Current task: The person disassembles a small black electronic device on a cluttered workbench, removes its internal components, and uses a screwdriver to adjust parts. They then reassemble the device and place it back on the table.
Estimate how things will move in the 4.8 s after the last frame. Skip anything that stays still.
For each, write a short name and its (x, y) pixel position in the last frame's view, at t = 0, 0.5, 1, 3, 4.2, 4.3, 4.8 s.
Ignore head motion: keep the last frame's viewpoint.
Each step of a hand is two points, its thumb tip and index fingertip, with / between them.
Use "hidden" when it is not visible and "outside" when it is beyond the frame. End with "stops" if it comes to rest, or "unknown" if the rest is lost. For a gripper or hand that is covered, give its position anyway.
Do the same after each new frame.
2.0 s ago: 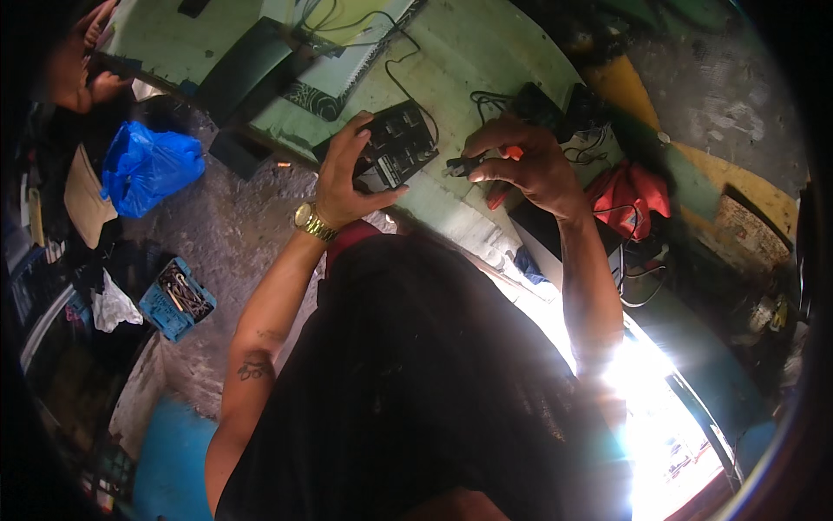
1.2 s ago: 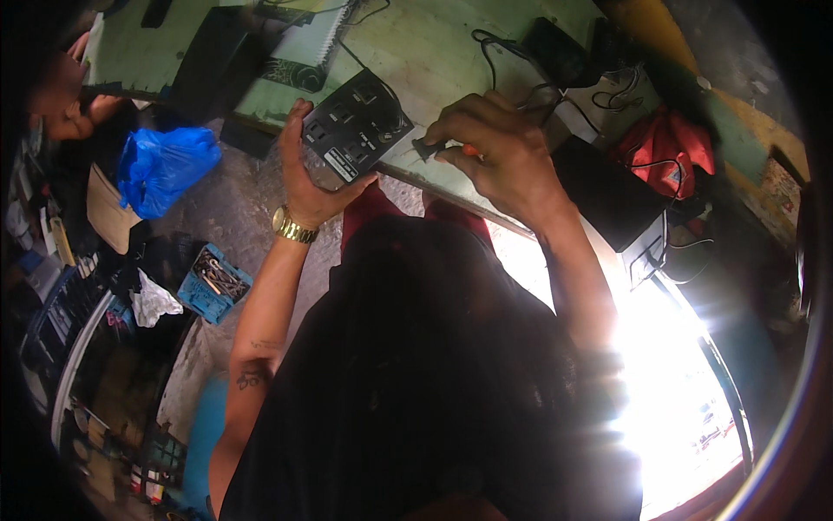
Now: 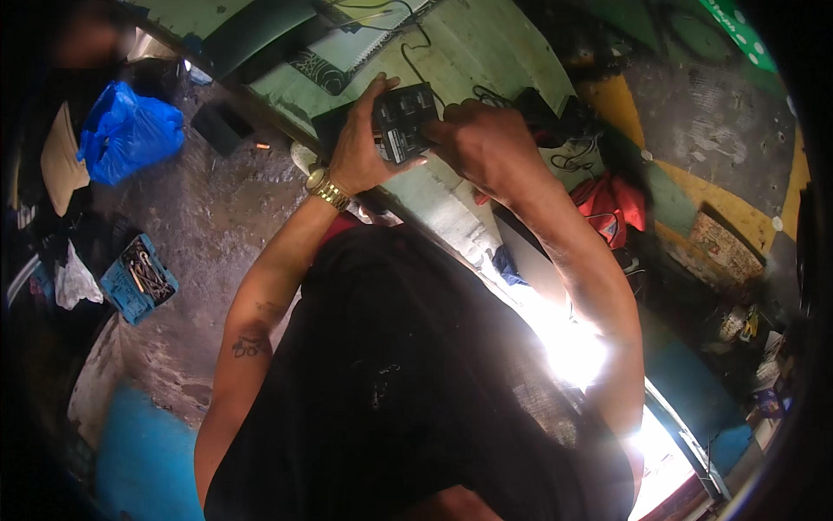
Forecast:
black box-shaped electronic device with sockets: (393, 125) (400, 124) (396, 125) (412, 126) (407, 124) stops
black power plug with cord: (426, 133) (430, 135) (482, 110) (452, 140) (440, 138) stops
left hand: (419, 158)/(385, 81) (426, 157)/(399, 84) (420, 165)/(383, 87) (430, 162)/(408, 88) stops
right hand: (447, 146)/(434, 134) (447, 146)/(438, 136) (483, 128)/(485, 109) (459, 144)/(470, 148) (461, 156)/(458, 144) (461, 158)/(457, 147) (448, 152)/(439, 132)

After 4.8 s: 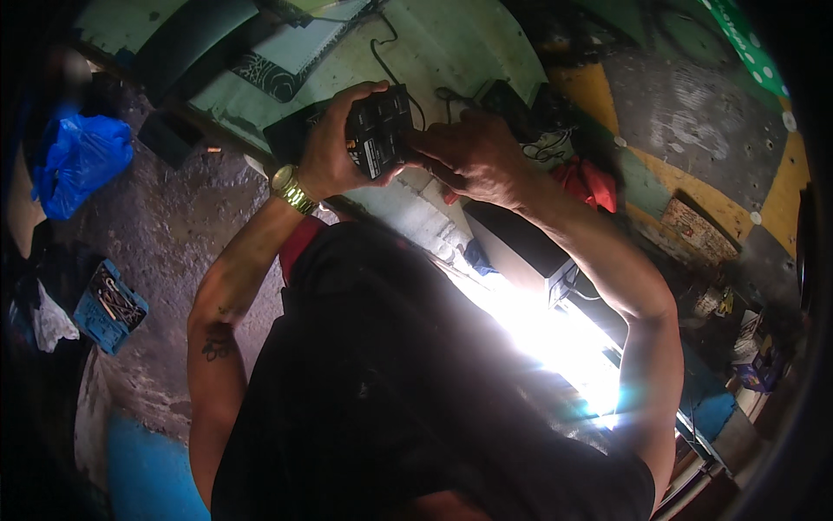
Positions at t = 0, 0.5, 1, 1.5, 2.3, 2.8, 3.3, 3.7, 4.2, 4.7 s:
black box-shaped electronic device with sockets: (372, 132) (376, 131) (379, 134) (360, 127) (343, 101) (343, 106) (337, 122) (327, 131) stops
black power plug with cord: (405, 147) (402, 150) (411, 147) (628, 164) (662, 308) (595, 319) (536, 276) (539, 290) (532, 269) (565, 229)
left hand: (400, 169)/(374, 88) (401, 167)/(377, 85) (398, 169)/(379, 87) (371, 165)/(345, 89) (351, 136)/(325, 68) (352, 145)/(325, 73) (346, 163)/(308, 86) (336, 171)/(292, 96) (331, 179)/(275, 100) (336, 177)/(283, 97)
right hand: (421, 165)/(410, 143) (423, 161)/(413, 149) (427, 161)/(406, 144) (626, 188)/(617, 158) (650, 309)/(668, 300) (594, 334)/(605, 301) (537, 296)/(542, 260) (542, 309)/(541, 268) (542, 289)/(530, 249) (578, 250)/(552, 220)

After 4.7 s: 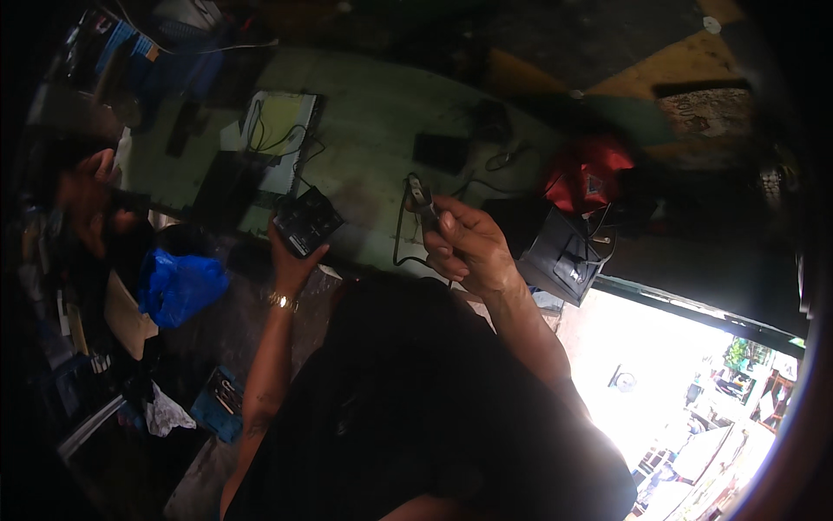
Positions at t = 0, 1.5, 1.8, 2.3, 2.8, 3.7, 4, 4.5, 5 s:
black power plug with cord: (422, 201) (433, 180) (421, 188) (420, 187) (422, 188) (421, 187) (421, 187) (414, 185) (414, 185)
right hand: (446, 210)/(412, 200) (454, 193)/(427, 183) (433, 209)/(421, 186) (436, 204)/(419, 186) (440, 202)/(419, 185) (440, 200)/(418, 184) (439, 199)/(417, 184) (432, 197)/(412, 182) (431, 198)/(410, 183)

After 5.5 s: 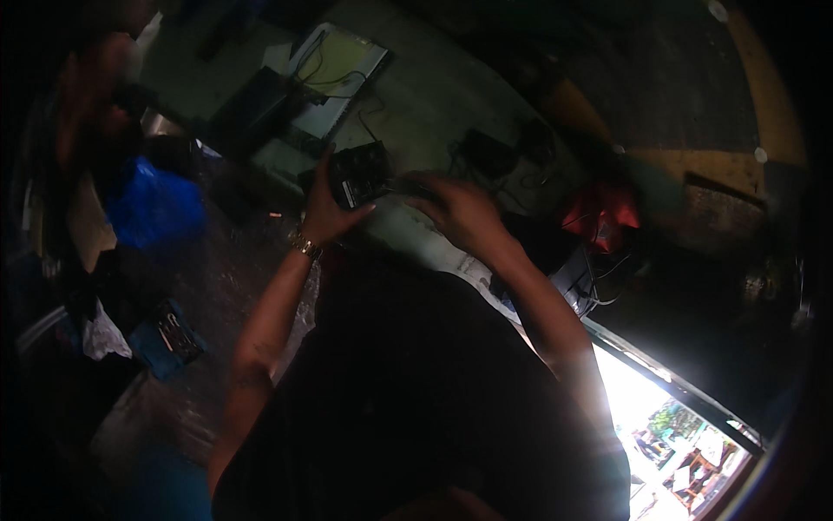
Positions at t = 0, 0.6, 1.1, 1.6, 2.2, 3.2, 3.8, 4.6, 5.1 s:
black box-shaped electronic device with sockets: (358, 176) (360, 173) (365, 173) (371, 173) (379, 155) stops
black power plug with cord: (397, 186) (385, 177) (389, 176) (409, 173) (539, 146) hidden hidden hidden hidden
left hand: (370, 207)/(331, 148) (382, 201)/(343, 142) (385, 199)/(350, 142) (397, 200)/(365, 144) (425, 160)/(399, 118) (447, 293)/(448, 277) unknown
right hand: (414, 202)/(410, 176) (399, 187)/(384, 178) (401, 188)/(389, 178) (415, 186)/(401, 169) (545, 168)/(551, 138) (513, 269)/(517, 220) (507, 312)/(511, 295) (523, 307)/(564, 301) (462, 331)/(465, 316)

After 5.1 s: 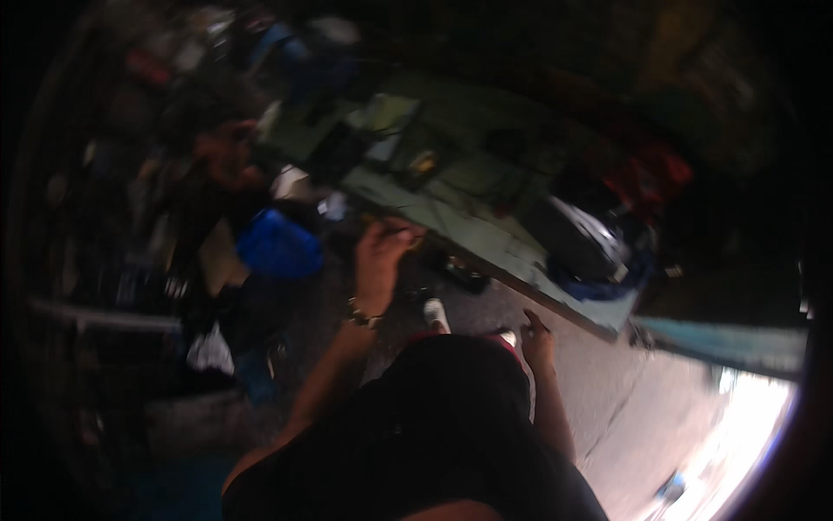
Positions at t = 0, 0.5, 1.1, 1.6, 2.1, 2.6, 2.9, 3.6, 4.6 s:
black box-shaped electronic device with sockets: (420, 163) (420, 163) (420, 163) (420, 163) (424, 165) (404, 156) (370, 141) (304, 99) (296, 103)
black power plug with cord: hidden hidden (442, 177) (483, 179) (451, 201) (466, 209) (467, 208) (459, 205) (469, 198)
left hand: (404, 234)/(403, 224) (352, 239)/(375, 230) (433, 203)/(442, 206) (438, 213)/(439, 198) (424, 200)/(402, 174) (386, 183)/(378, 166) (347, 177)/(338, 157) (306, 153)/(275, 119) (317, 154)/(261, 128)
right hand: (524, 326)/(526, 309) (534, 292)/(532, 279) (497, 243)/(499, 239) (476, 186)/(481, 190) (443, 208)/(457, 205) (458, 217)/(470, 213) (459, 214)/(471, 210) (453, 212)/(464, 207) (462, 205)/(478, 201)

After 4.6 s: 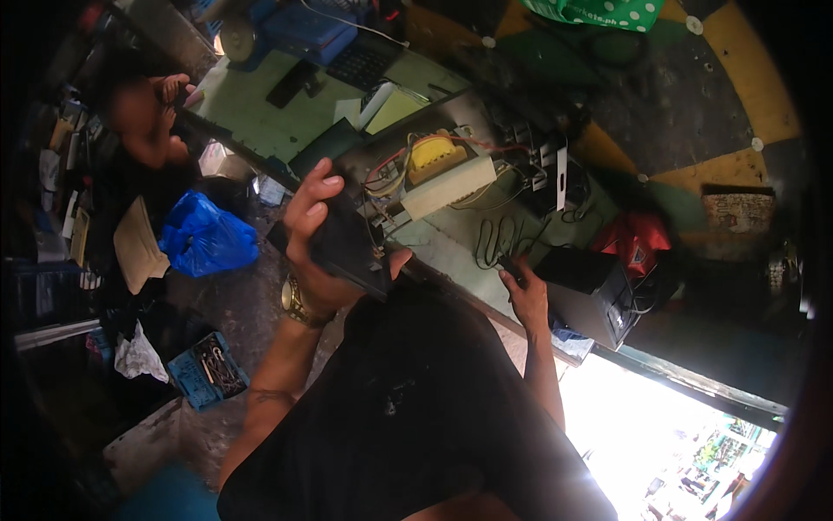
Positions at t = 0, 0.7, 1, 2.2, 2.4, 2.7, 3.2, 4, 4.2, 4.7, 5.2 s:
black box-shaped electronic device with sockets: (436, 189) (455, 198) (462, 200) (426, 206) (427, 210) (437, 206) (436, 203) (446, 207) (446, 207) (446, 207) hidden
black power plug with cord: (510, 266) (508, 271) (504, 272) (503, 288) (509, 284) (519, 277) (642, 269) hidden hidden hidden hidden
left hand: (409, 251)/(323, 205) (413, 256)/(360, 224) (413, 259)/(359, 225) (379, 230)/(391, 224) (380, 232)/(385, 223) (397, 228)/(387, 210) (420, 239)/(390, 202) (454, 295)/(452, 277) (573, 315)/(583, 302) (599, 299)/(604, 287) (598, 302)/(603, 288)
right hand: (503, 273)/(511, 264) (500, 278)/(506, 273) (498, 279)/(504, 274) (498, 296)/(504, 287) (504, 294)/(509, 284) (515, 286)/(522, 276) (620, 280)/(629, 267) (525, 306)/(524, 293) (539, 359)/(537, 350) (607, 357)/(612, 347) (600, 355)/(607, 340)

